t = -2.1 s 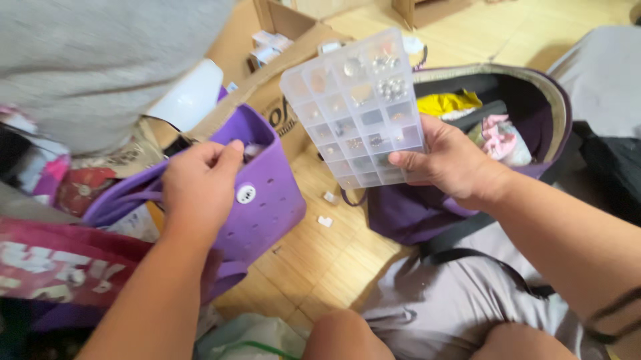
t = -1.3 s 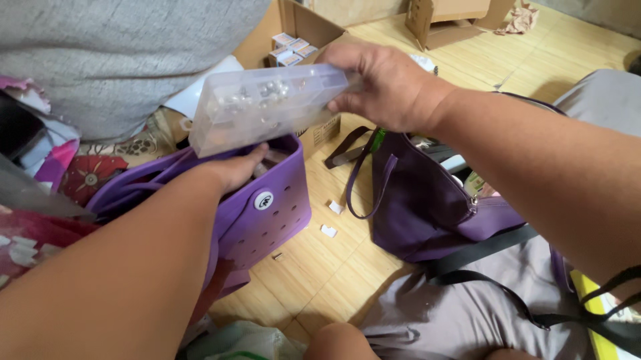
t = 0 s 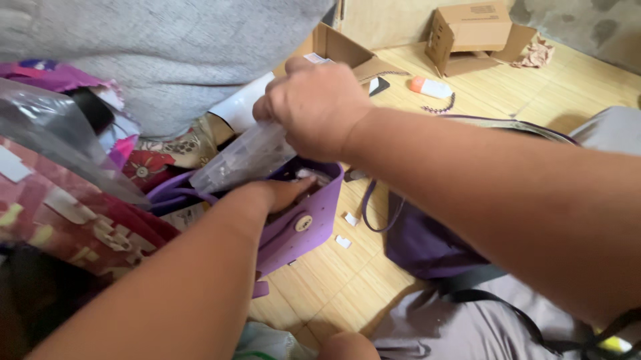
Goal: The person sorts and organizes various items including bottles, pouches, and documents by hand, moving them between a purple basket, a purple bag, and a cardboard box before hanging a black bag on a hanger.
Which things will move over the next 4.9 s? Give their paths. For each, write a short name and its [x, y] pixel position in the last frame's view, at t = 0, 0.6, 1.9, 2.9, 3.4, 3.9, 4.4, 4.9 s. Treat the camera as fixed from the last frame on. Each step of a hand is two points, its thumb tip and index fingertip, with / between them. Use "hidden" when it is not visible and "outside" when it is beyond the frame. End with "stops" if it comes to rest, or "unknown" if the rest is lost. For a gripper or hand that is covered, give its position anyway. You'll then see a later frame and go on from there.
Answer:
clear plastic compartment box: [245, 158] [228, 176] [301, 163] stops
left hand: [316, 177]/[294, 188] [317, 180]/[299, 170] [352, 177]/[349, 180] [306, 256]/[304, 257] [292, 260]/[294, 261] [293, 253]/[294, 254] [310, 243]/[310, 245] [312, 247]/[311, 250]
right hand: [297, 131]/[266, 120] [258, 151]/[260, 153] [376, 206]/[375, 205] [366, 254]/[362, 253] [373, 262]/[369, 261] stops

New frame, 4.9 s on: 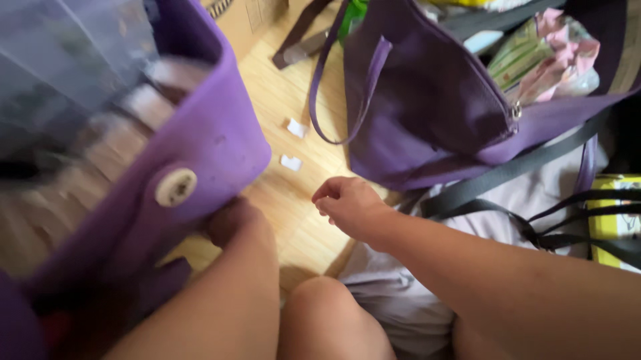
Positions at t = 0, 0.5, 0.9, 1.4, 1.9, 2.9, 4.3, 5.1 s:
yellow and white product package: [616, 220] [616, 220] [616, 220] outside outside outside outside outside
left hand: [233, 194]/[235, 198] [398, 189]/[394, 192] outside outside outside outside outside outside
right hand: [319, 204]/[316, 204] [421, 178]/[401, 188] outside outside outside outside outside outside

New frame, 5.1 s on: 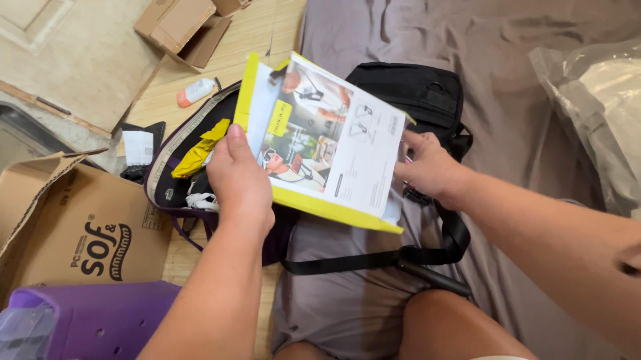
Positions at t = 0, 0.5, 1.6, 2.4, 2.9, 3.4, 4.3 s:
yellow and white product package: [322, 142] [267, 133] [343, 155] [270, 56] stops
white ring: [432, 178] [429, 177] [432, 174] [456, 168] [455, 131] [454, 132] [461, 131]
white instruction leaflet: hidden [414, 165] [413, 172] [424, 173] [405, 157] [362, 147] [381, 161]
red and green wipe packet: [402, 156] [402, 156] hidden [407, 162] [426, 155] [380, 142] [399, 156]
left hand: [235, 130]/[255, 131] [186, 144]/[201, 140] [349, 163]/[349, 166] [410, 176]/[399, 170] [392, 163]/[397, 162] [356, 155]/[364, 158] [368, 162]/[375, 165]
right hand: [385, 168]/[389, 140] [422, 155]/[430, 135] [427, 142]/[424, 141] [468, 170]/[469, 174] [476, 138]/[469, 144] [460, 153]/[467, 140] [448, 148]/[452, 148]

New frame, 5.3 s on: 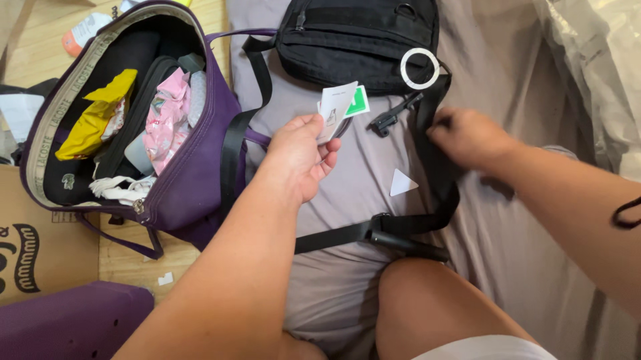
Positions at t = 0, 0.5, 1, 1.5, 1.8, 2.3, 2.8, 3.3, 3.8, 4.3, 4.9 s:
white instruction leaflet: [337, 110] [334, 113] [350, 115] [353, 104] [377, 103] [401, 102] [406, 110] stops
red and green wipe packet: [357, 101] [353, 104] [372, 112] [371, 119] [402, 108] [435, 115] [415, 127] [406, 137] [450, 111] outside outside
black mount clip: [393, 116] [391, 119] [396, 115] [411, 114] [451, 92] [488, 100] [450, 110] [436, 115] [457, 71] outside outside
black stick handle: [409, 246] [409, 246] [409, 246] [409, 246] [409, 246] [409, 246] [409, 246] [409, 246] [396, 151] outside outside
white garment in plastic wrap: [601, 65] [601, 65] [601, 65] [601, 65] [601, 65] [601, 65] [601, 65] [601, 65] [601, 65] [601, 65] outside
left hand: [319, 119]/[329, 119] [317, 120]/[327, 121] [329, 116]/[339, 119] [328, 99]/[342, 119] [355, 96]/[361, 117] [375, 104]/[343, 73] [404, 193]/[396, 174] [377, 254]/[395, 225] [379, 160]/[368, 160] outside outside
right hand: [434, 133]/[435, 129] [395, 135]/[393, 110] [393, 103]/[395, 127] [400, 85]/[400, 117] [426, 73]/[407, 106] [454, 118]/[457, 106] [430, 130]/[431, 120] [422, 137]/[420, 130] [455, 107]/[444, 100] outside outside

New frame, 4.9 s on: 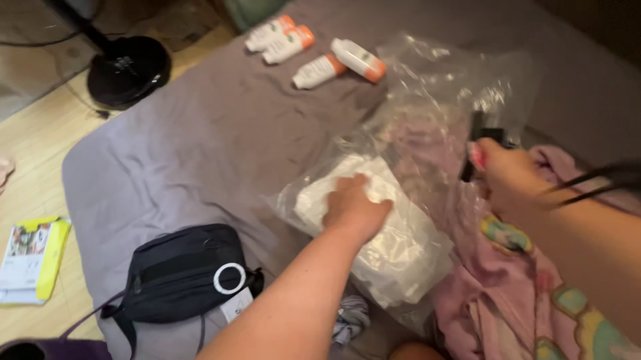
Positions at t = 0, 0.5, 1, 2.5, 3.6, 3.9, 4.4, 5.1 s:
black crossbody bag: [184, 272] [184, 272] [184, 272] [184, 272] [184, 272] [207, 278] [204, 321] [79, 325]
red and green wipe packet: [478, 157] [431, 207] [507, 96] hidden hidden hidden hidden hidden
black mount clip: [493, 138] [425, 183] [541, 63] hidden hidden hidden hidden hidden
black stick handle: [472, 146] [415, 193] [526, 52] hidden hidden hidden hidden hidden
white garment in plastic wrap: [371, 228] [349, 212] [288, 155] hidden [244, 131] [244, 131] [244, 131] hidden
clear plastic bag: [451, 105] [451, 105] [451, 105] [388, 91] hidden hidden hidden [17, 357]
left hand: [392, 204]/[362, 181] [314, 215]/[306, 194] [373, 120]/[348, 119] outside [207, 351]/[209, 346] [207, 354]/[206, 345] [155, 350]/[187, 313] outside
right hand: [475, 147]/[479, 165] [415, 195]/[426, 206] [518, 75]/[524, 92] [304, 58]/[306, 78] [266, 282]/[266, 247] [250, 319]/[221, 282] [218, 295]/[215, 291] [97, 312]/[69, 270]

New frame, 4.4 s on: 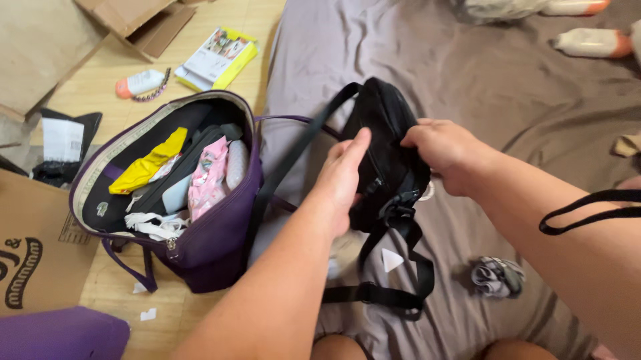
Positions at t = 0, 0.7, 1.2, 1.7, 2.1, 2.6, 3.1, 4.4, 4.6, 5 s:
black crossbody bag: [386, 152] outside outside outside outside hidden hidden hidden hidden hidden
left hand: [367, 131]/[366, 140] [392, 64]/[397, 12] outside outside outside unknown
right hand: [404, 140]/[395, 138] outside outside outside unknown

